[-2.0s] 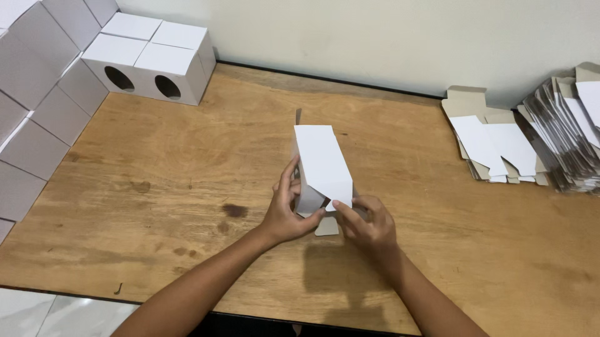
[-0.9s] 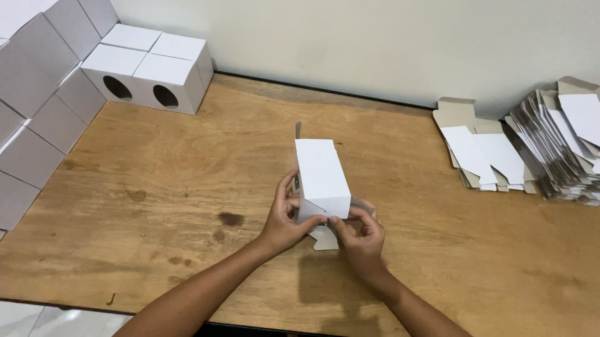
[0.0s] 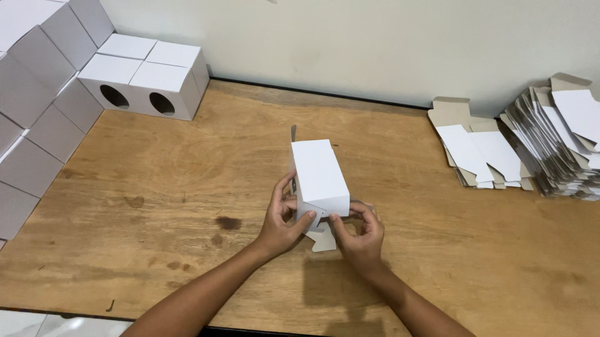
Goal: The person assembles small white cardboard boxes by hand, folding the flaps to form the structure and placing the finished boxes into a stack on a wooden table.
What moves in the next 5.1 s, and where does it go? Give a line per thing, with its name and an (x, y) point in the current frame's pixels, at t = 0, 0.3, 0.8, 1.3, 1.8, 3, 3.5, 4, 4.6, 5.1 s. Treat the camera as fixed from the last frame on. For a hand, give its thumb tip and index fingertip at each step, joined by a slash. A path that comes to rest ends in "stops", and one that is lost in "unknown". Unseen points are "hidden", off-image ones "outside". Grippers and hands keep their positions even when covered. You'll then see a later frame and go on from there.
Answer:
white cardboard box with oval window: (320, 183) (320, 182) (319, 181) (308, 171) (318, 178) (321, 181) (319, 179) (319, 178) (313, 172) (320, 175)
left hand: (314, 216)/(293, 173) (314, 216)/(294, 173) (320, 217)/(295, 173) (303, 198)/(277, 161) (317, 218)/(289, 166) (317, 220)/(297, 172) (314, 219)/(295, 172) (321, 222)/(292, 167) (317, 216)/(286, 167) (323, 221)/(296, 176)
right hand: (329, 216)/(342, 206) (332, 215)/(344, 207) (334, 215)/(339, 221) (326, 224)/(321, 218) (327, 226)/(331, 225) (331, 214)/(338, 217) (333, 213)/(333, 212) (329, 219)/(326, 222) (335, 220)/(362, 219) (331, 217)/(326, 212)

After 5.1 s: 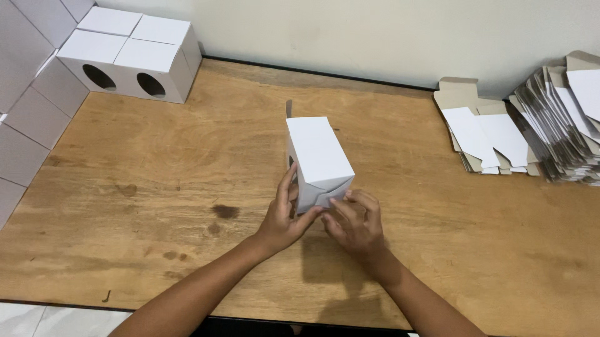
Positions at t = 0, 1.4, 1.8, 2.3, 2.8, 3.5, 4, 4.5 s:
white cardboard box with oval window: (320, 163) (319, 170) (324, 172) (326, 172) (326, 172) (325, 173) (322, 174) (346, 167)
left hand: (323, 211)/(295, 164) (320, 212)/(293, 165) (320, 216)/(296, 167) (318, 212)/(298, 168) (315, 208)/(299, 165) (320, 217)/(301, 168) (311, 205)/(325, 186) (322, 218)/(331, 201)
right hand: (332, 207)/(326, 202) (318, 221)/(333, 205) (325, 212)/(323, 210) (324, 212)/(336, 203) (328, 213)/(339, 200) (325, 211)/(357, 185) (334, 218)/(368, 181) (324, 205)/(396, 174)

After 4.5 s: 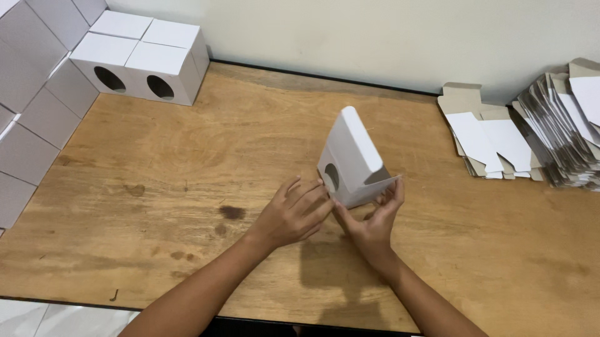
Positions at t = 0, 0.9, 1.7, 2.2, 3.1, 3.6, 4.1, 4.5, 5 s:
white cardboard box with oval window: (352, 168) (340, 179) (329, 183) (328, 186) (321, 186) (330, 185) (335, 184) (325, 185) (324, 186)
left hand: (328, 219)/(337, 202) (324, 205)/(318, 200) (327, 212)/(326, 211) (326, 211)/(320, 209) (311, 205)/(319, 197) (311, 210)/(317, 207) (320, 208)/(319, 208) (324, 212)/(326, 210) (332, 232)/(325, 200)
right hand: (329, 206)/(401, 176) (341, 206)/(342, 204) (336, 211)/(338, 208) (337, 214)/(341, 212) (330, 225)/(335, 209) (333, 218)/(350, 206) (340, 216)/(345, 211) (337, 214)/(338, 209) (333, 217)/(344, 209)

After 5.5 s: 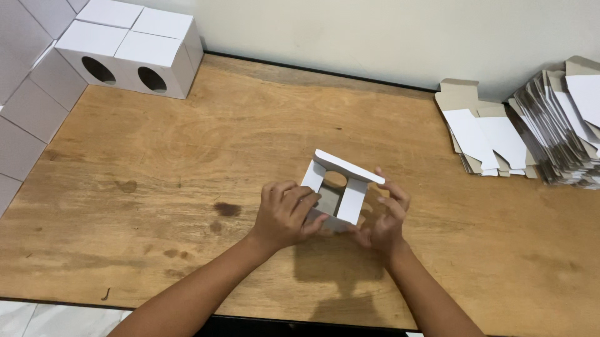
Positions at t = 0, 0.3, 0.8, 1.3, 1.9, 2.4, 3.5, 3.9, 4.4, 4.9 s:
white cardboard box with oval window: (336, 195) (333, 197) (332, 196) (333, 200) (332, 201) (329, 201) (332, 195) (332, 188) (336, 183) (335, 182)
left hand: (327, 218)/(317, 195) (322, 219)/(304, 194) (316, 215)/(306, 189) (321, 204)/(324, 203) (328, 214)/(330, 207) (325, 211)/(329, 211) (323, 206)/(323, 201) (323, 208)/(325, 200) (319, 201)/(315, 198) (317, 199)/(313, 198)
right hand: (343, 225)/(378, 201) (352, 221)/(380, 198) (350, 225)/(353, 198) (347, 211)/(349, 200) (341, 213)/(344, 213) (341, 215)/(343, 211) (350, 208)/(355, 204) (358, 197)/(357, 197) stops

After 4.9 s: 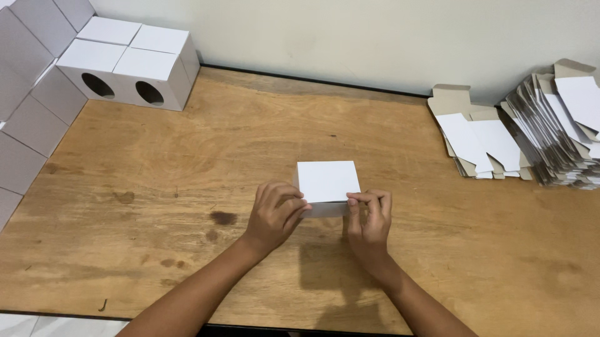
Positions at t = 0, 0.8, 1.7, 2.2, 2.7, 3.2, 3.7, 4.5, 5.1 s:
white cardboard box with oval window: (328, 188) (327, 188) (317, 195) (310, 204) (259, 196) (123, 133) (71, 97) (52, 88) outside
left hand: (310, 205)/(307, 204) (321, 221)/(308, 183) (280, 183)/(295, 173) (289, 190)/(279, 160) (248, 189)/(247, 145) (83, 130)/(98, 125) (56, 103)/(61, 111) (40, 97)/(42, 111) (74, 112)/(84, 123)
right hand: (353, 198)/(349, 198) (334, 213)/(355, 181) (333, 204)/(346, 172) (338, 207)/(338, 175) (293, 212)/(310, 163) (146, 157)/(143, 107) (94, 121)/(83, 76) (97, 120)/(83, 82) (87, 128)/(84, 124)

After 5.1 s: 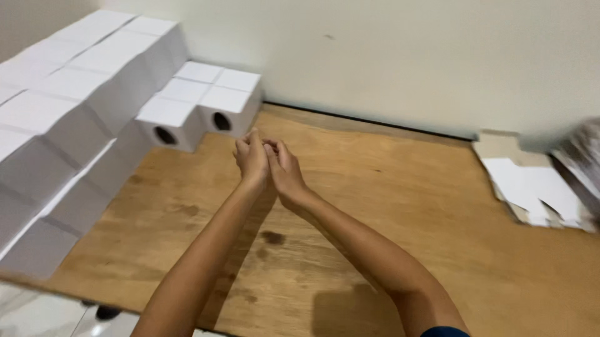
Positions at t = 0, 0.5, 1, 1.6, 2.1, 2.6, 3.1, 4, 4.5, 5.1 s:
white cardboard box blank: (527, 183) (527, 183) (471, 179) (528, 194) outside outside outside (562, 277) (582, 290) (548, 301)
left hand: (256, 130)/(253, 137) (372, 157)/(367, 159) (434, 194)/(416, 181) (450, 173)/(449, 175) (490, 225)/(485, 217) (480, 255)/(468, 246) (453, 284)/(462, 256) (447, 279)/(459, 278) (444, 283)/(445, 283) (462, 284)/(476, 282)
right hand: (267, 146)/(261, 141) (367, 163)/(372, 152) (446, 178)/(464, 167) (519, 177)/(506, 176) (501, 216)/(510, 199) (500, 279)/(508, 256) (524, 300)/(545, 284) (494, 311)/(487, 309) (516, 317)/(495, 306) (481, 306)/(484, 306)

